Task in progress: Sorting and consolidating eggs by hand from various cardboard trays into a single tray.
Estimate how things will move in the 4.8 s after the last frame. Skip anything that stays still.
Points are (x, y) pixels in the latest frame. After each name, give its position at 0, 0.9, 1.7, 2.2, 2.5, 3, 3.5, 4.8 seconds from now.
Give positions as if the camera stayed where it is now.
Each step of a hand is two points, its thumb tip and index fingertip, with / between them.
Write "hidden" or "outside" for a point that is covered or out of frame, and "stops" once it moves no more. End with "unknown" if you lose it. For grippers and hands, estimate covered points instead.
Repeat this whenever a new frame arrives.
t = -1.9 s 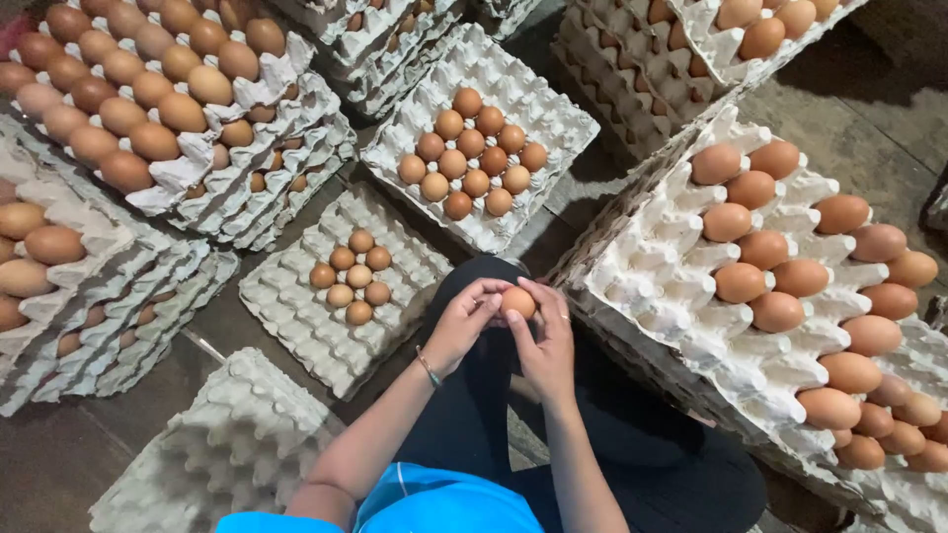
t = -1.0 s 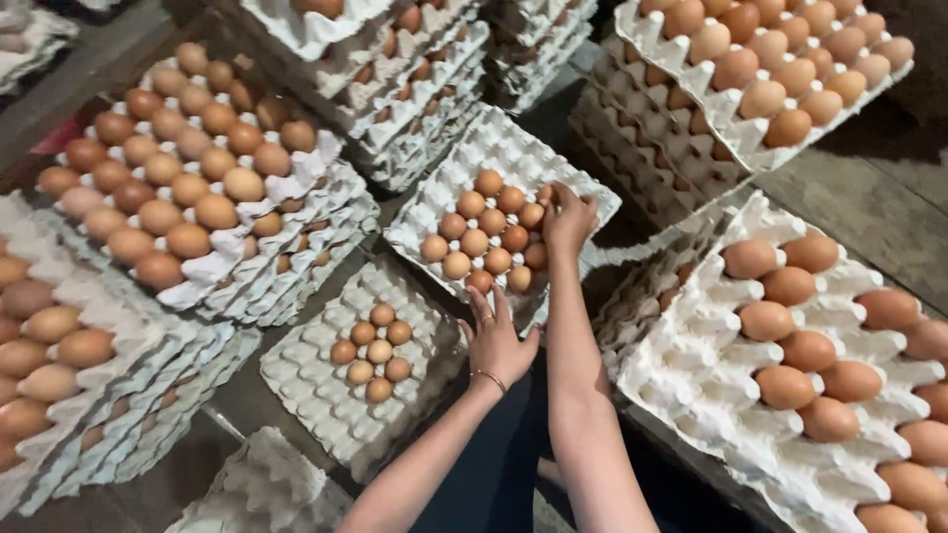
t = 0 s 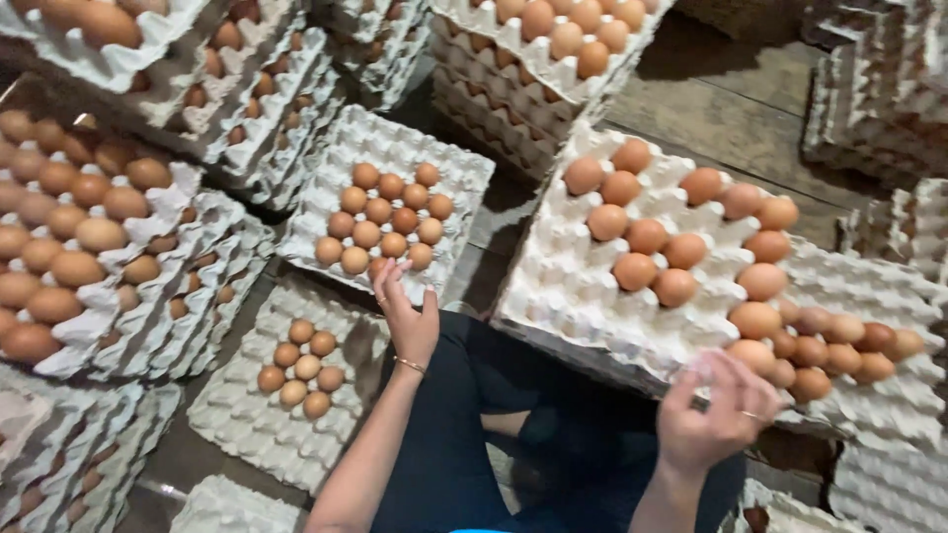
light brown egg: (607, 222) (593, 234) (404, 277) (405, 277) (406, 277) (408, 275) (331, 242) (405, 273)
left hand: (430, 292)/(410, 263) (584, 240)/(596, 197) (405, 287)/(401, 265) (406, 289)/(399, 266) (415, 290)/(398, 252) (417, 289)/(411, 264) (341, 248)/(312, 231) (398, 264)/(378, 239)
right hand: (701, 367)/(704, 355) (651, 339)/(646, 333) (652, 344)/(646, 330) (651, 346)/(646, 330) (650, 347)/(646, 327) (651, 342)/(642, 332) (405, 287)/(413, 259) (418, 264)/(419, 240)

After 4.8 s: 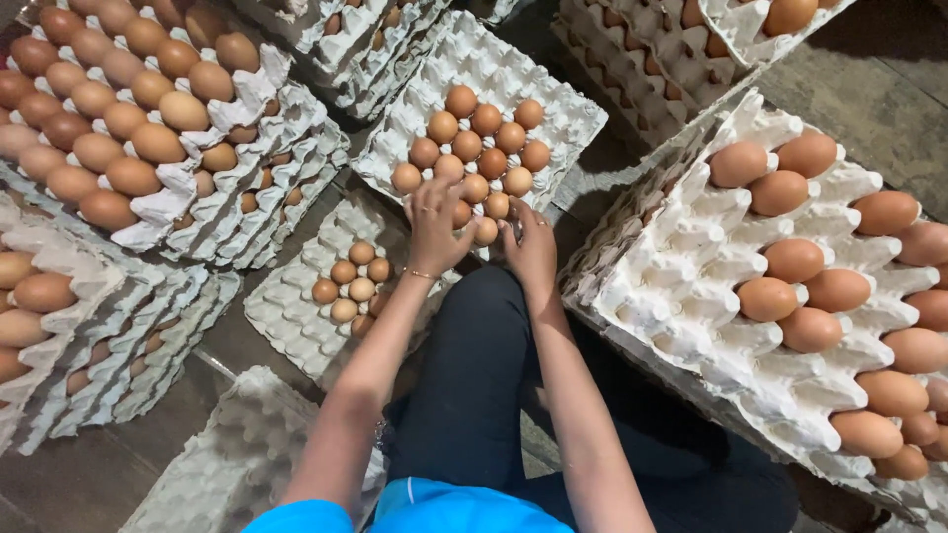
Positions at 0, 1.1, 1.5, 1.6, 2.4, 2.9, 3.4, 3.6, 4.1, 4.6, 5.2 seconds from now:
light brown egg: (483, 231) (455, 220) (469, 178) (474, 183) (473, 196) stops
brown egg: (474, 188) (475, 185) (479, 225) (479, 224) (475, 224) (476, 231) (485, 241) stops
brown egg: (767, 299) (767, 299) (767, 299) (767, 299) (767, 299) (767, 299) (767, 299) (767, 299) (767, 299) (771, 308) (701, 330)
brown egg: (892, 392) (892, 392) (892, 392) (892, 392) (892, 392) (892, 392) (892, 392) (892, 392) (892, 392) (892, 395) (800, 387)
left hand: (479, 220)/(466, 188) (468, 238)/(449, 208) (477, 194)/(470, 162) (480, 198)/(479, 170) (474, 230)/(467, 247) (466, 240)/(450, 239) (524, 239)/(492, 206) (628, 281)/(622, 242) (770, 354)/(792, 301) (786, 338)/(780, 289) (684, 320)/(723, 297)
right hand: (499, 225)/(508, 199) (475, 198)/(475, 172) (480, 239)/(486, 215) (481, 240)/(482, 217) (479, 236)/(480, 223) (476, 248)/(486, 216) (517, 301)/(525, 280) (535, 372)/(540, 360) (873, 443)/outside (866, 391)/(911, 399) (848, 434)/(837, 365)

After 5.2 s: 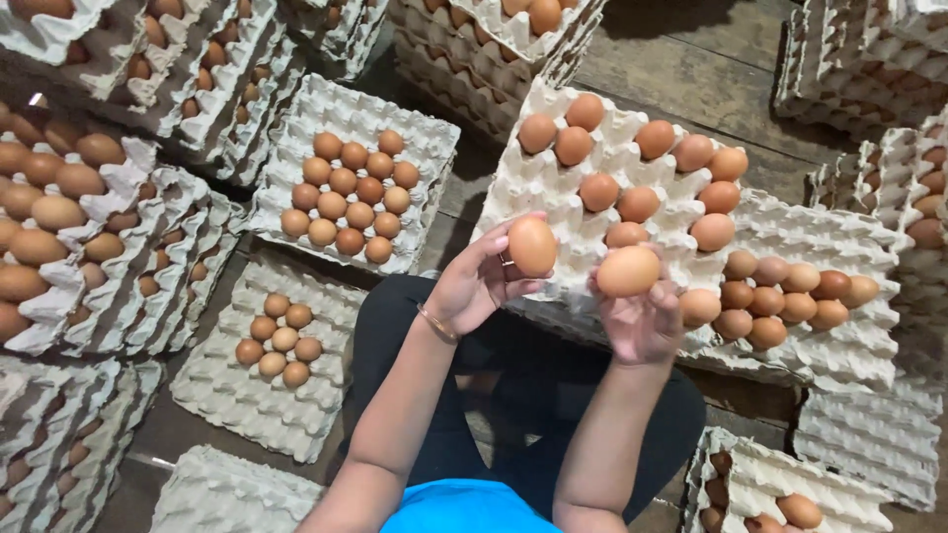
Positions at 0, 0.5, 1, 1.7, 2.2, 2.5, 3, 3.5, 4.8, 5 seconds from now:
brown egg: (532, 246) (498, 247) (460, 301) (412, 192) (383, 128) (368, 94) (363, 118) (369, 126) stops
brown egg: (628, 271) (569, 265) (503, 268) (444, 198) (413, 160) (397, 141) stops
pinkish brown egg: (536, 133) (536, 133) (536, 133) (536, 133) (536, 133) (536, 133) (536, 133) (536, 133) (507, 184) (465, 197)
left hand: (504, 237)/(537, 214) (473, 229)/(507, 224) (482, 265)/(486, 246) (417, 147)/(413, 137) (424, 123)/(418, 127) (370, 69)/(383, 72) (364, 125)/(359, 105) (365, 132)/(364, 119) (483, 171)/(520, 145) (441, 177)/(480, 167)
right hand: (665, 292)/(649, 244) (596, 250)/(560, 225) (478, 295)/(509, 250) (475, 250)/(473, 242) (482, 246)/(471, 232) (477, 246)/(468, 235) (482, 247)/(471, 237) (481, 243)/(472, 233) (474, 259)/(479, 259) (476, 261)/(478, 252)

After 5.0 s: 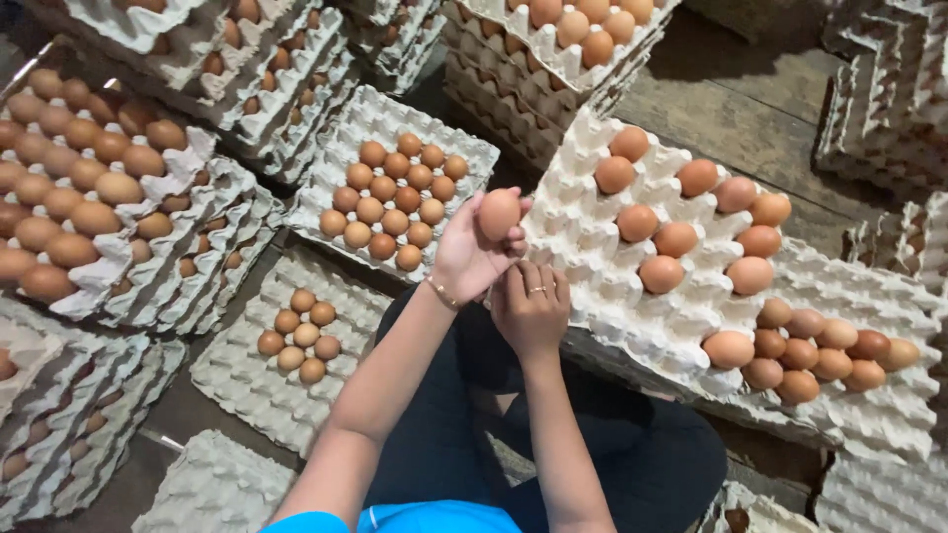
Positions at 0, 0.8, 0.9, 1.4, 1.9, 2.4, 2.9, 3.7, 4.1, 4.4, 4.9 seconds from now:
pinkish brown egg: (499, 213) (374, 144) (378, 130) (390, 127) stops
brown egg: (613, 175) (613, 175) (613, 175) (613, 175) (613, 175) (613, 175) (617, 169) (565, 232) (543, 224) (545, 228) (511, 217)
left hand: (478, 192)/(516, 186) (374, 149)/(374, 135) (387, 141)/(377, 121) (387, 136)/(386, 121) (435, 166)/(433, 133) (560, 174)/(567, 140) (630, 185)/(615, 155) (565, 222)/(592, 199) (546, 223)/(560, 199) (530, 196)/(560, 209) (514, 216)/(522, 195)
right hand: (505, 277)/(508, 268) (515, 272)/(510, 257) (514, 266)/(511, 255) (519, 266)/(513, 255) (517, 262)/(510, 252) (510, 264)/(505, 253) (507, 267)/(512, 264) stops

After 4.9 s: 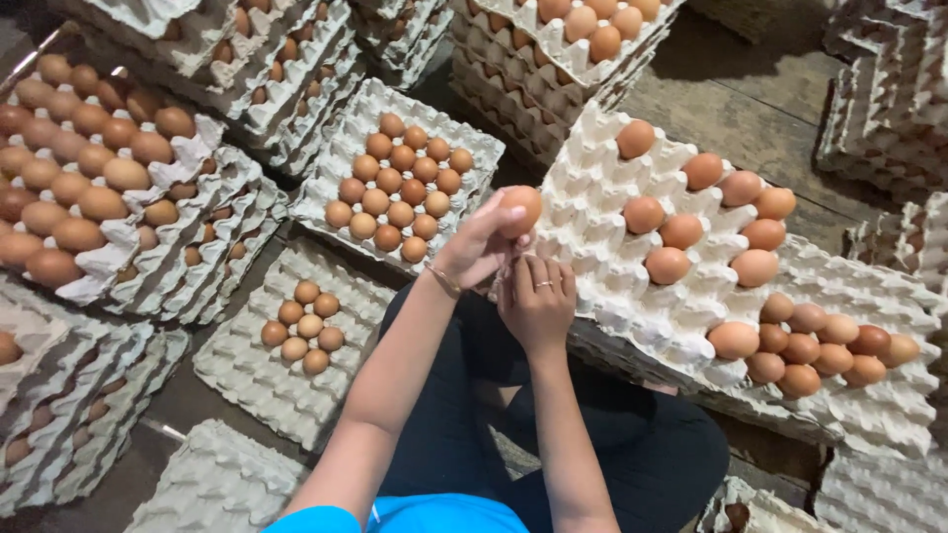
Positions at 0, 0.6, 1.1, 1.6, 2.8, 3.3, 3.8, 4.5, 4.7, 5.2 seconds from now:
brown egg: (517, 210) (307, 198) stops
brown egg: (643, 215) (643, 215) (643, 215) (643, 215) (618, 257) (534, 274) (403, 292) hidden hidden hidden
brown egg: (667, 265) (667, 265) (667, 265) (667, 265) (678, 283) (596, 276) (447, 280) (312, 165) (323, 168) (323, 172)
left hand: (520, 211)/(527, 190) (326, 203)/(305, 187) (327, 206)/(314, 187) (467, 185)/(467, 164) (601, 240)/(645, 223) (539, 256)/(558, 251) (440, 306)/(446, 255) (322, 188)/(312, 167) (328, 184)/(320, 170) (327, 159)/(324, 153)
right hand: (510, 268)/(516, 259) (507, 266)/(506, 255) (507, 264)/(504, 252) (517, 267)/(516, 256) (707, 295)/(698, 267) (593, 302)/(607, 250) (481, 278)/(461, 265) (398, 276)/(388, 274) stops

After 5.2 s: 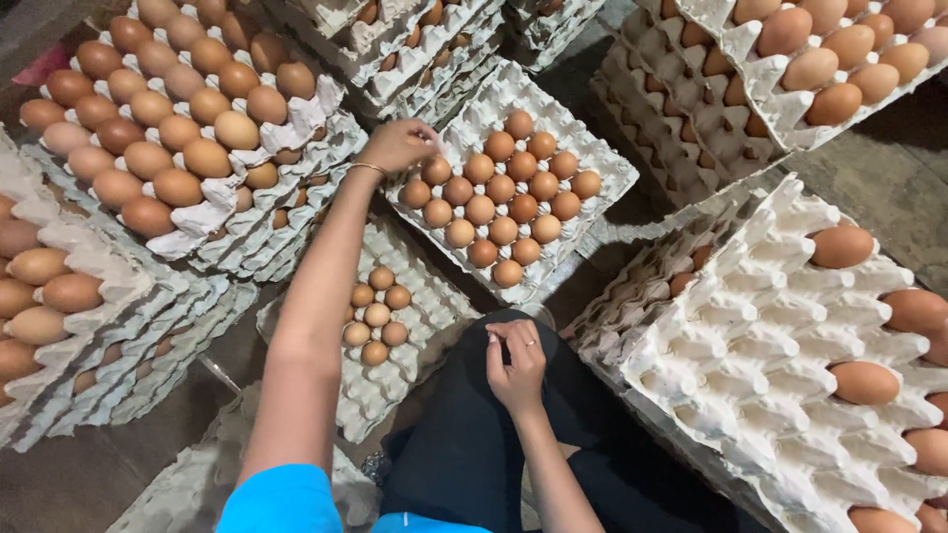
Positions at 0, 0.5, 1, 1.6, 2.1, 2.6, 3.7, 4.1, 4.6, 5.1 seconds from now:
brown egg: (864, 382) (864, 382) (864, 382) (864, 382) (864, 382) (894, 401) (653, 422) (540, 382) hidden hidden
light brown egg: (883, 523) (883, 523) (883, 523) (883, 523) (876, 522) outside (729, 436) (578, 375) (478, 139) (479, 130)
left hand: (439, 152)/(436, 142) (463, 161)/(457, 129) (463, 159)/(462, 133) (551, 205)/(545, 152) (857, 444)/(855, 394) (896, 429)/(912, 388) (662, 393)/(679, 396) (590, 408)/(597, 351) (476, 158)/(471, 132) (474, 130)/(473, 125)
right hand: (495, 329)/(484, 327) (495, 328)/(483, 325) (498, 330)/(487, 328) (635, 463)/(634, 450) (840, 499)/outside outside (761, 467)/(753, 422) (614, 383)/(600, 361) (502, 360)/(496, 347) (498, 359)/(492, 346)

